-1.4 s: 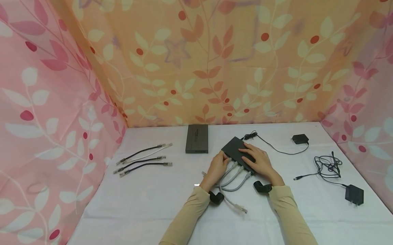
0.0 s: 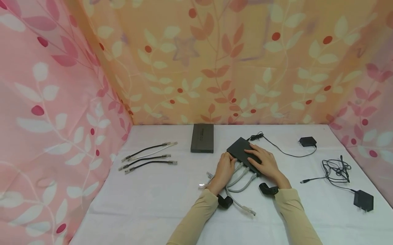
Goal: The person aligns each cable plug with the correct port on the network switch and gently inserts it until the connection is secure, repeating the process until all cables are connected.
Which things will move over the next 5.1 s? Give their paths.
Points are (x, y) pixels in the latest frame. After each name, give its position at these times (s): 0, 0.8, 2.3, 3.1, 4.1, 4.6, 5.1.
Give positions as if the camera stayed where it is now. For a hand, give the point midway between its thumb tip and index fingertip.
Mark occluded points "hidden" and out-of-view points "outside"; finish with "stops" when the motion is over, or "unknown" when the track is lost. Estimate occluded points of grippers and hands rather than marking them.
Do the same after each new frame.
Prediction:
gray ethernet cable: (224, 182) (223, 181) (221, 178) (220, 178) (215, 181) stops
left hand: (234, 160) (235, 160) (235, 161) (235, 161) (227, 160) (220, 158) (215, 155)
right hand: (247, 156) (249, 152) (250, 149) stops

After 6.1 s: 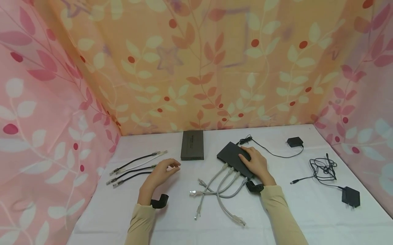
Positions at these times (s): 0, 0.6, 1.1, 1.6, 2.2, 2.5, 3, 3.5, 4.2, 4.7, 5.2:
short black ethernet cable: (139, 174) (135, 176) (137, 176) (136, 179) (145, 179) (151, 178) (159, 178) (165, 178) (175, 177) (182, 178) (188, 178)
left hand: (178, 168) (160, 172) (160, 173) (162, 171) (167, 167) (172, 167) (180, 168) (188, 168) (198, 169) (206, 169) (212, 166)

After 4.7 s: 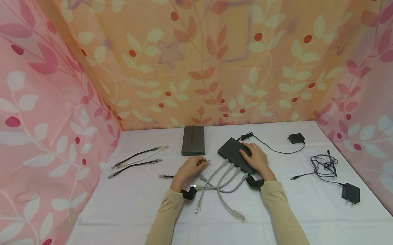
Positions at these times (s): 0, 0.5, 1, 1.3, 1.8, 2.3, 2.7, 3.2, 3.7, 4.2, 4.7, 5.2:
short black ethernet cable: (183, 173) (189, 174) (191, 174) (194, 173) (195, 173) stops
left hand: (206, 164) (213, 162) (216, 160) (218, 160) stops

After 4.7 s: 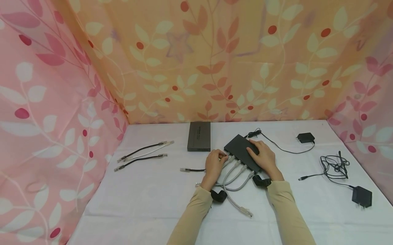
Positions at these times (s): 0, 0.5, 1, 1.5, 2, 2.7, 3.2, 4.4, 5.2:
black network switch: (243, 151) (243, 151) (243, 151) (243, 151) (243, 151) (245, 151) (245, 151) (244, 150) (254, 146)
short black ethernet cable: (203, 169) (203, 169) (203, 169) (204, 169) (203, 169) (203, 167) (204, 167) (207, 165) (221, 156)
right hand: (248, 144) (248, 144) (248, 144) (248, 144) (248, 145) (249, 144) (250, 144) (247, 159) (257, 153)

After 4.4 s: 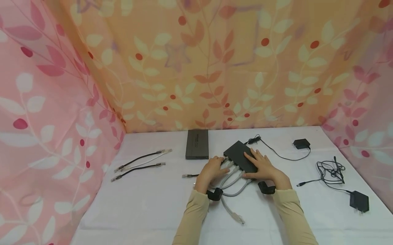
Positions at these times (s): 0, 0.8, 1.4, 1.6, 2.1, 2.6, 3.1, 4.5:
black network switch: (242, 157) (251, 152) (256, 150) (257, 150) (259, 149) (264, 146) (268, 143) (271, 136)
short black ethernet cable: (206, 171) (220, 163) (226, 160) (227, 160) (228, 158) (233, 154) (236, 148) (237, 135)
gray ethernet cable: (227, 167) (228, 163) (233, 160) (233, 161) (235, 160) (238, 156) (242, 149) (243, 138)
left hand: (227, 165) (229, 169) (233, 172) (230, 170) (226, 169) (230, 163) (235, 154) (233, 141)
right hand: (245, 165) (255, 159) (259, 157) (260, 157) (261, 156) (266, 153) (270, 148) (269, 140)

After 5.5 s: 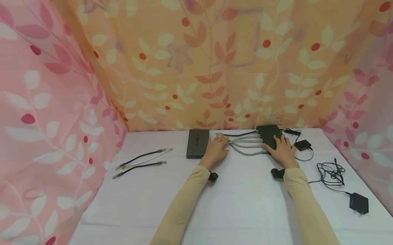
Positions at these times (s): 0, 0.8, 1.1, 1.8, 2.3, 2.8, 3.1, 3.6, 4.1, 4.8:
black power adapter with cord: (333, 180) (333, 180) (333, 180) (333, 180) (333, 180) (335, 177) (335, 177) (328, 174) (302, 176) (279, 172)
left hand: (228, 144) (205, 143) (205, 143) (205, 143) (205, 145) (206, 147) stops
right hand: (270, 141) (281, 151) (290, 154) (308, 164) (309, 176) (307, 183) (306, 184) (292, 177) (256, 167) (234, 164)

